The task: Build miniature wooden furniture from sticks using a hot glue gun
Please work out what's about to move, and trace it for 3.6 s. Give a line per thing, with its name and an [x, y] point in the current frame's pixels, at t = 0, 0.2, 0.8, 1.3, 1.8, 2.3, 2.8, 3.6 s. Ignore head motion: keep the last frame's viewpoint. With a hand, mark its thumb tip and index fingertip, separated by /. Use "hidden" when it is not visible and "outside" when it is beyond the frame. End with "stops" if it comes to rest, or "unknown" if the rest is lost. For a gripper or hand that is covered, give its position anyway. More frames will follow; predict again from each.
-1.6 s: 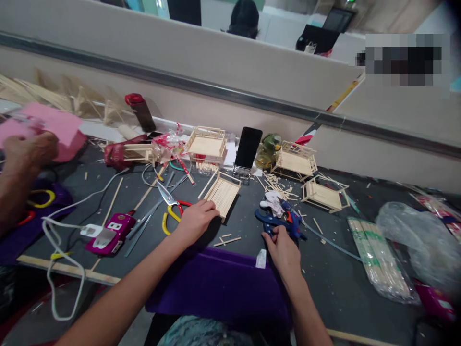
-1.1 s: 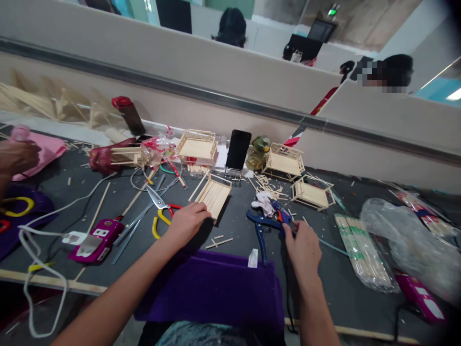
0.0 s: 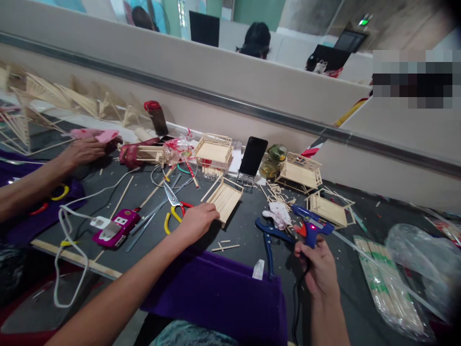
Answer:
blue hot glue gun: [313, 227] [294, 232] [238, 243] [238, 239] [237, 240] [240, 240] [243, 242] [245, 243]
right hand: [300, 243]/[307, 235] [286, 243]/[285, 238] [238, 254]/[237, 244] [237, 250]/[236, 241] [234, 250]/[235, 241] [238, 252]/[238, 243] [240, 254]/[240, 245] [241, 254]/[241, 248]

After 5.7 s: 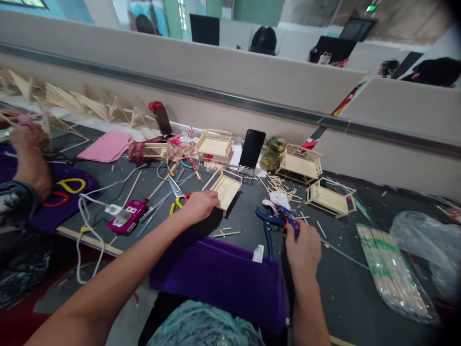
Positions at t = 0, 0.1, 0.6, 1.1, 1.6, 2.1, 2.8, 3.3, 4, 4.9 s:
right hand: [288, 224]/[290, 222] [271, 219]/[268, 219] [228, 206]/[228, 210] [227, 207]/[228, 209] [226, 207]/[227, 211] [226, 207]/[227, 210] [226, 207]/[228, 211] [226, 207]/[228, 211] [230, 214]/[228, 212] [226, 215]/[225, 216]

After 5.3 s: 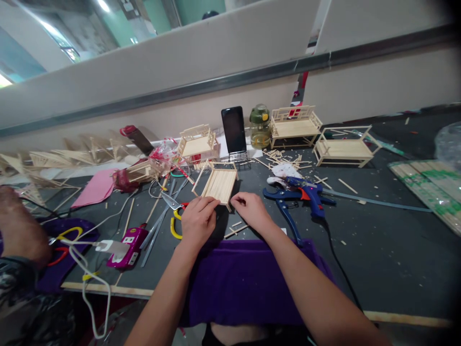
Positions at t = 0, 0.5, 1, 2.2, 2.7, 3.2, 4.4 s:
left hand: [212, 209]/[222, 203] [213, 209]/[221, 203] [203, 207]/[211, 199] [200, 197]/[202, 196] [198, 184]/[200, 182] [200, 203]/[192, 184] [202, 201]/[197, 188]
right hand: [234, 202]/[230, 205] [226, 200]/[227, 206] [226, 200]/[228, 207] [221, 203]/[225, 211] [242, 184]/[244, 185] [240, 190]/[248, 175] [241, 192]/[246, 177]

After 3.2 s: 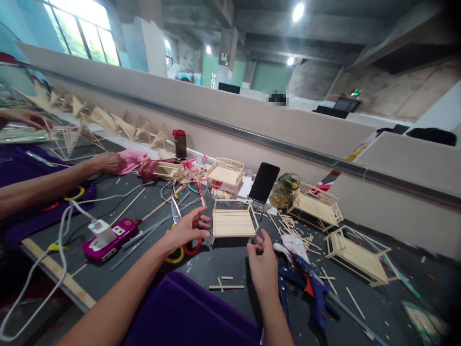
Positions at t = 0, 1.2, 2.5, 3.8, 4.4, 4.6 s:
unfinished miniature stick bench: [233, 222] [231, 222] [231, 223] [240, 228] [242, 227] [244, 226]
left hand: [209, 233]/[209, 209] [212, 233]/[210, 214] [212, 233]/[211, 214] [205, 216]/[206, 211] stops
right hand: [251, 242]/[261, 230] [250, 245]/[259, 230] [252, 244]/[250, 234] [253, 237]/[251, 241] [256, 237]/[258, 245] [258, 237]/[259, 244]

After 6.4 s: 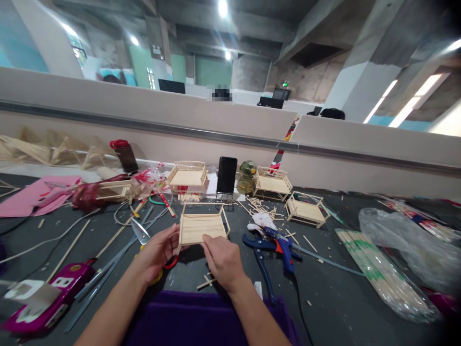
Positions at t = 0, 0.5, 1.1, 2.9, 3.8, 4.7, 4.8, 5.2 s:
blue hot glue gun: [283, 247] [283, 247] [283, 247] [283, 247] [287, 247] [301, 238] [297, 238] [281, 245]
short wooden stick: [210, 274] [210, 274] [210, 274] [210, 274] hidden hidden hidden [223, 254]
left hand: [182, 228]/[189, 226] [179, 228]/[180, 226] [189, 228]/[191, 222] [212, 273]/[213, 278] [221, 276]/[223, 277] [226, 250]/[225, 249] [226, 252]/[225, 251] [227, 255]/[226, 256]
right hand: [207, 246]/[202, 237] [233, 235]/[229, 225] [234, 237]/[233, 224] [303, 323]/[291, 313] [296, 253]/[296, 255] [292, 250]/[291, 244] [288, 249]/[288, 244] [275, 262]/[271, 259]

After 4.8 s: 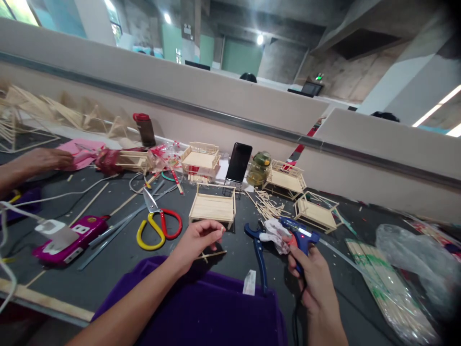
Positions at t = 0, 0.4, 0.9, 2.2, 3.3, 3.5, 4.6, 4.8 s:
blue hot glue gun: [301, 236] [283, 239] [273, 243] [271, 244] [267, 245] stops
right hand: [290, 244]/[291, 240] [275, 253]/[270, 250] [264, 257]/[263, 254] [264, 256]/[261, 254] stops

